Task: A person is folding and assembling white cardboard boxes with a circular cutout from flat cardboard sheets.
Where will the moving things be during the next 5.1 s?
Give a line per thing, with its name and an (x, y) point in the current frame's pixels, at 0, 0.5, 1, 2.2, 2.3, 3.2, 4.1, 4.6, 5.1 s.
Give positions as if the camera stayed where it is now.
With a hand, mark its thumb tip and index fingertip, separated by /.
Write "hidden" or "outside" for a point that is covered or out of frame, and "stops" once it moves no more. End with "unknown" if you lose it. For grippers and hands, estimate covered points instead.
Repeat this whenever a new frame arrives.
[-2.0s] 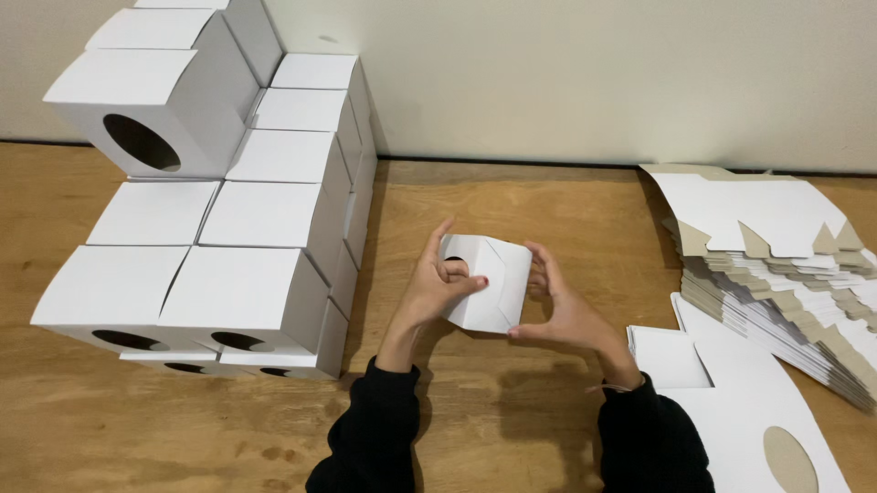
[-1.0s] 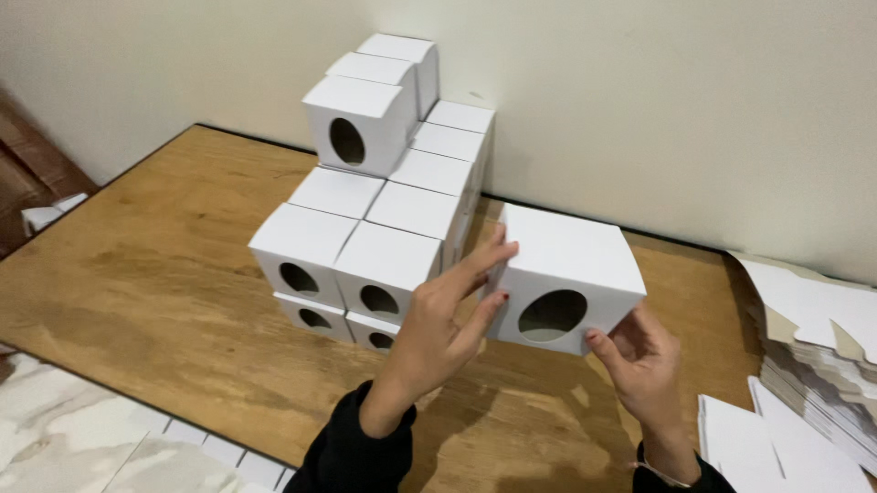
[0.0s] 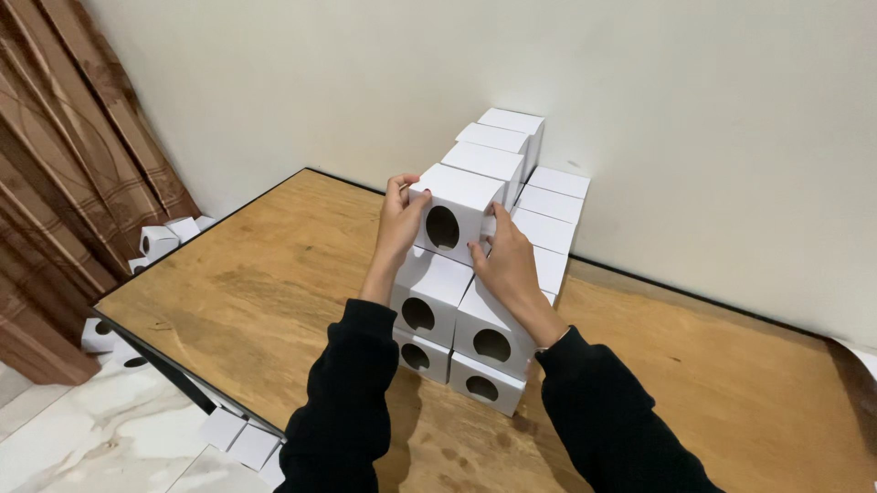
white cardboard box with round cutout: (455, 214) (453, 206) (397, 207) stops
white cardboard box blank with round cutout: outside outside outside (755, 405) (774, 388) (856, 426) (785, 400) (773, 410) (782, 414)
left hand: (428, 204)/(419, 189) (434, 196)/(421, 180) (600, 340)/(585, 295) (714, 407)/(717, 398) (707, 384)/(711, 368) (769, 447)/(767, 349) (739, 370)/(729, 379) (676, 348)/(672, 376) (678, 352)/(669, 377)
right hand: (473, 253)/(496, 213) (477, 249)/(503, 207) (574, 292)/(600, 240) (751, 420)/(771, 403) (755, 424)/(776, 397) (785, 473)/(823, 466) (815, 405)/(818, 397) (852, 417)/(825, 441) outside/(840, 446)

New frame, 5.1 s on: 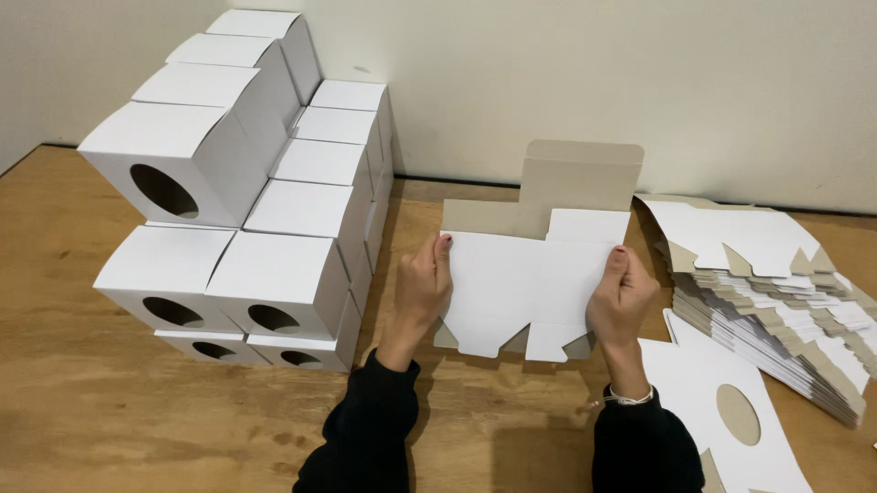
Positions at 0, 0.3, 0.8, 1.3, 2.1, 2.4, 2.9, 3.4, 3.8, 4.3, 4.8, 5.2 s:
white cardboard box blank with round cutout: (532, 277) (525, 285) (538, 282) (529, 269) (524, 262) (529, 271) (517, 261) (515, 250) (524, 254) (544, 289) (539, 312) (530, 325)
left hand: (446, 245)/(451, 272) (429, 242)/(453, 266) (511, 339)/(494, 233) (525, 343)/(524, 247) (527, 331)/(524, 249) (527, 348)/(537, 262) (518, 333)/(518, 246) (514, 314)/(501, 227) (523, 324)/(496, 230) (503, 348)/(494, 237) (485, 330)/(515, 245) (492, 304)/(493, 234)
right hand: (624, 258)/(601, 286) (626, 262)/(602, 294) (637, 254)/(633, 255) (567, 276)/(566, 247) (522, 285)/(520, 293) (533, 282)/(524, 287) (521, 288)/(521, 293) (519, 291)/(522, 300) (522, 299)/(522, 301) (641, 269)/(647, 252) (594, 332)/(566, 284) (572, 321)/(569, 322)

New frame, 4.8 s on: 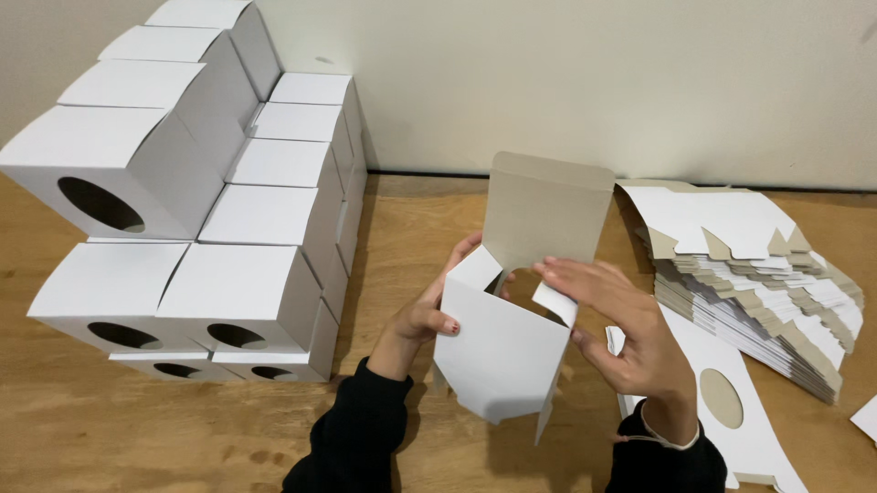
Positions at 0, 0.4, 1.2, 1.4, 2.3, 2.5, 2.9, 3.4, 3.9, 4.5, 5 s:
white cardboard box blank with round cutout: (518, 315) (511, 326) (500, 303) (497, 305) (484, 318) (485, 328) (514, 333) (501, 314) (488, 297) (494, 305) (490, 290)
left hand: (463, 336)/(491, 243) (470, 307)/(469, 232) (501, 305)/(491, 306) (498, 307)/(484, 311) (449, 267)/(460, 283) (456, 283)/(468, 300) (467, 278)/(489, 271) (494, 311)/(497, 264) (496, 303)/(499, 299) (480, 300)/(491, 259) (484, 287)/(475, 229)
right hand: (575, 334)/(544, 286) (553, 322)/(550, 323) (531, 310)/(508, 292) (545, 314)/(498, 284) (527, 305)/(542, 247) (537, 328)/(568, 240) (572, 286)/(583, 261) (521, 309)/(529, 269) (524, 300)/(517, 303) (546, 302)/(544, 302) (525, 288)/(537, 233)

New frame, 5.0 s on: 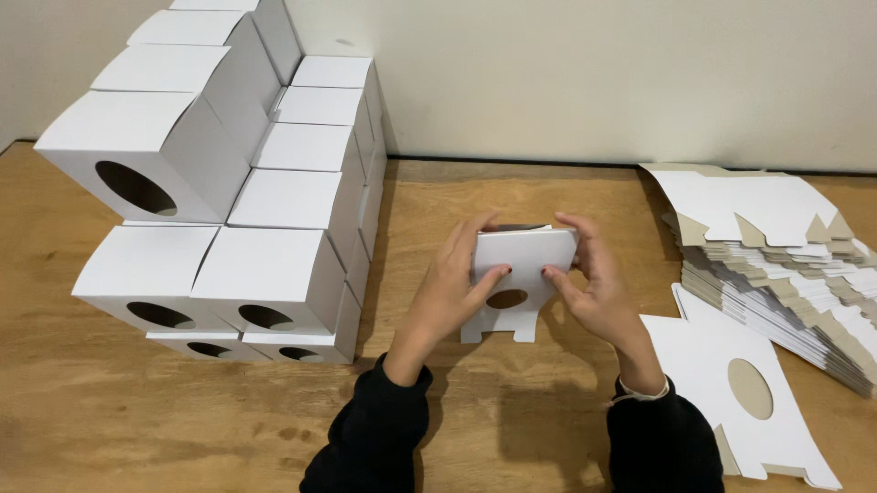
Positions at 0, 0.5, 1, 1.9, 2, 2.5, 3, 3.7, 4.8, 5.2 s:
white cardboard box blank with round cutout: (514, 277) (516, 261) (521, 247) (506, 261) (506, 262) (510, 270) (500, 263) (508, 232) (505, 234) (501, 241)
left hand: (509, 273)/(500, 215) (490, 258)/(459, 201) (498, 280)/(503, 232) (505, 279)/(501, 273) (500, 282)/(498, 280) (512, 281)/(508, 282) (480, 293)/(473, 285) (481, 248)/(468, 257) (528, 280)/(505, 279) (499, 267)/(483, 266)
right hand: (550, 275)/(563, 218) (550, 261)/(592, 216) (530, 274)/(542, 227) (522, 278)/(523, 268) (520, 280)/(522, 278) (524, 277)/(524, 278) (540, 287)/(536, 282) (540, 264)/(539, 257) (510, 306)/(510, 281) (541, 266)/(540, 229)

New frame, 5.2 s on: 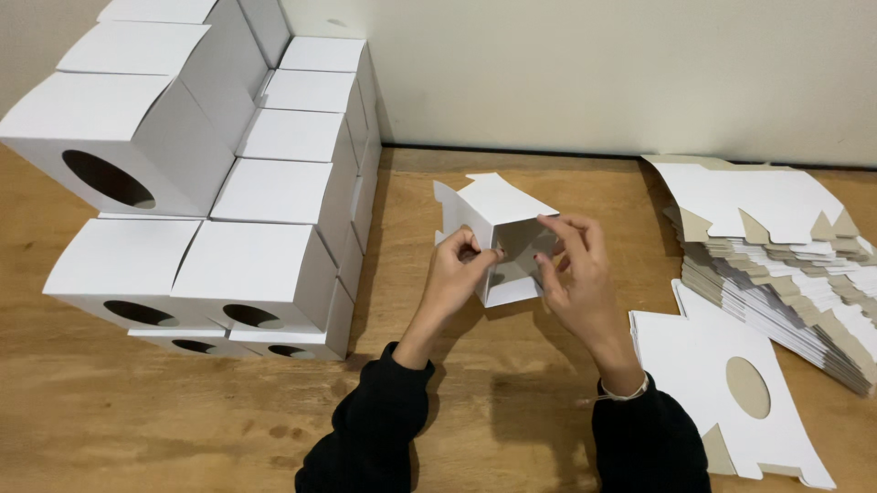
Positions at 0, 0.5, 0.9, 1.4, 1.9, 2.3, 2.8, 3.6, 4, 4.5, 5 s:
white cardboard box blank with round cutout: (500, 237) (501, 249) (499, 253) (505, 251) (502, 245) (506, 244) (509, 252) (534, 228) (528, 243) (508, 257) (518, 228)
left hand: (497, 263)/(482, 262) (500, 257)/(483, 238) (496, 253)/(484, 237) (508, 267)/(493, 232) (512, 320)/(514, 271) (522, 318)/(523, 287) (528, 319)/(541, 291) (504, 267)/(462, 182) (491, 266)/(488, 215) (452, 260)/(463, 191) (503, 299)/(485, 194)
right hand: (542, 264)/(542, 226) (549, 260)/(561, 211) (532, 268)/(548, 212) (513, 339)/(547, 212) (573, 320)/(554, 208) (536, 314)/(539, 215) (528, 329)/(538, 241) (535, 320)/(576, 216) (526, 338)/(546, 228) (517, 365)/(537, 272) (559, 290)/(606, 227)

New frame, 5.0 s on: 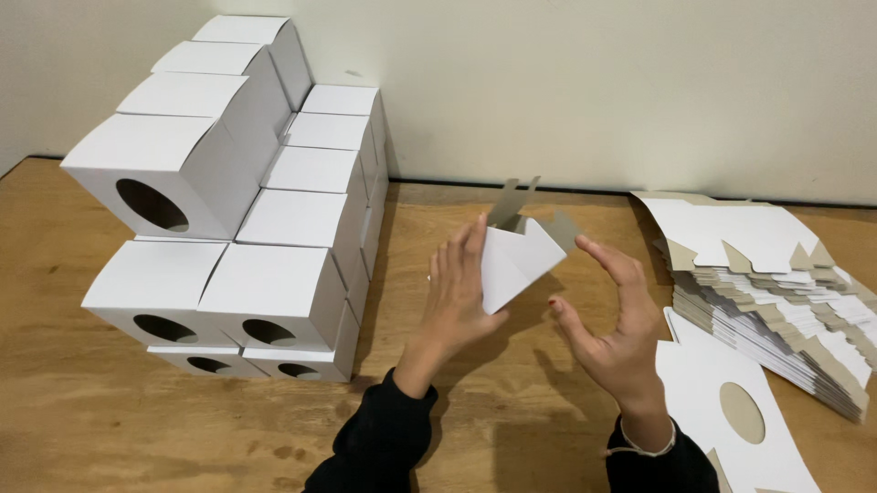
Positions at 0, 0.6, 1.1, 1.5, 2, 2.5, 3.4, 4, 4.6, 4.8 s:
white cardboard box blank with round cutout: (514, 253) (509, 256) (517, 261) (515, 258) (524, 261) (535, 267) (516, 247) (524, 317) (552, 248) (524, 244)
left hand: (501, 321)/(484, 223) (488, 306)/(520, 260) (514, 304)/(509, 259) (502, 300)/(521, 263) (515, 301)/(547, 272) (518, 311)/(561, 278) (492, 296)/(514, 248) (468, 372)/(477, 236) (562, 337)/(530, 247) (514, 296)/(495, 239)
right hand: (552, 308)/(591, 250) (539, 310)/(519, 301) (515, 338)/(525, 278) (558, 276)/(571, 262) (540, 287)/(540, 281) (559, 281)/(545, 286) (530, 303)/(544, 263) (589, 373)/(593, 301) (579, 285)/(581, 285) (573, 282)/(625, 247)

